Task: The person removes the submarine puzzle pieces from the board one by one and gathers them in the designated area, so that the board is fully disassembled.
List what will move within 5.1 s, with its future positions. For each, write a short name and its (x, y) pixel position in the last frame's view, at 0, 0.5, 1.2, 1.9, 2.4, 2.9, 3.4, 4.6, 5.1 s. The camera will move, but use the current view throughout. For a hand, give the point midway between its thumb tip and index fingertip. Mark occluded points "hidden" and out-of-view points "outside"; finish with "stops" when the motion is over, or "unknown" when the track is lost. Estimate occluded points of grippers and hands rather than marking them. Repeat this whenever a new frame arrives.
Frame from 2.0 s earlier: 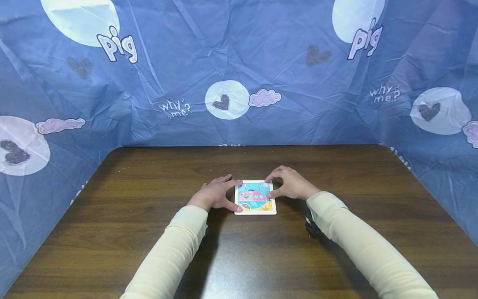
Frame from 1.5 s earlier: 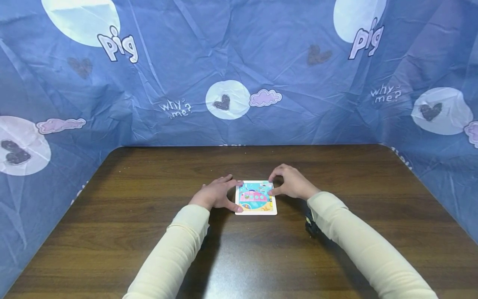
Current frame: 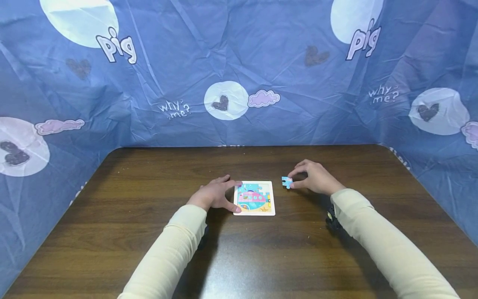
right hand: (284, 181) (287, 182) (288, 182) (284, 182) (267, 191) (263, 196) stops

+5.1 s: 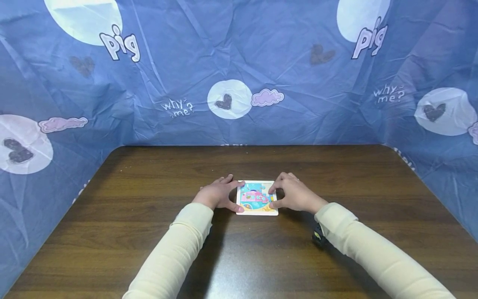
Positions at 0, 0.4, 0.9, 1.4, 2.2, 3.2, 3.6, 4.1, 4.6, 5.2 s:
pink and blue puzzle piece with submarine tail: (267, 198) (268, 199) (268, 198) (271, 192) (309, 177) (314, 182) stops
right hand: (266, 198) (267, 199) (267, 199) (271, 189) (307, 177) (311, 182) (312, 181) (303, 181) (283, 190) (266, 199)

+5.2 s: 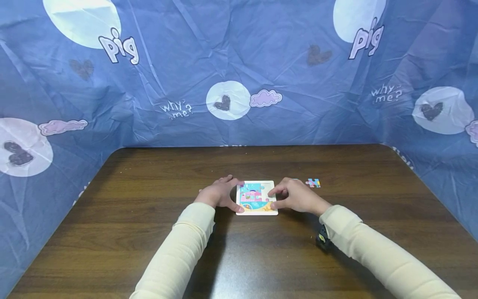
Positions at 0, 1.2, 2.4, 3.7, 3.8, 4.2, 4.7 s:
yellow and blue corner puzzle piece: (267, 206) (269, 205) (272, 203) (294, 188) (299, 186) (315, 181) (331, 179)
right hand: (266, 199) (264, 203) (270, 203) (292, 186) (296, 185) (312, 181) (326, 180)

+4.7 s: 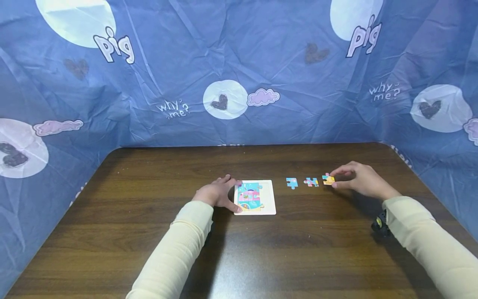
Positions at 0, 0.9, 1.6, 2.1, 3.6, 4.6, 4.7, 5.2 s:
right hand: (324, 179) (326, 182) (318, 177) (298, 177) (255, 188) stops

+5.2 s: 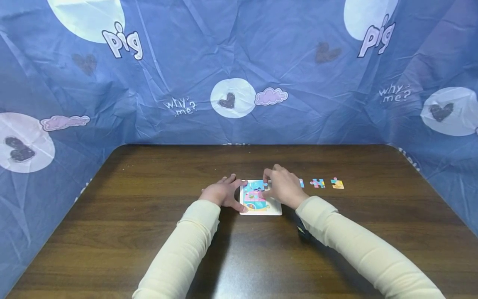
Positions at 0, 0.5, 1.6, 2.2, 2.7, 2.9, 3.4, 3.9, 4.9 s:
blue edge puzzle piece with two tabs: (258, 185) (260, 184) (265, 182) (282, 180) (297, 187) (301, 192) (302, 197) stops
right hand: (260, 188) (260, 184) (263, 182) (280, 180) (295, 186) (298, 191) (298, 195) stops

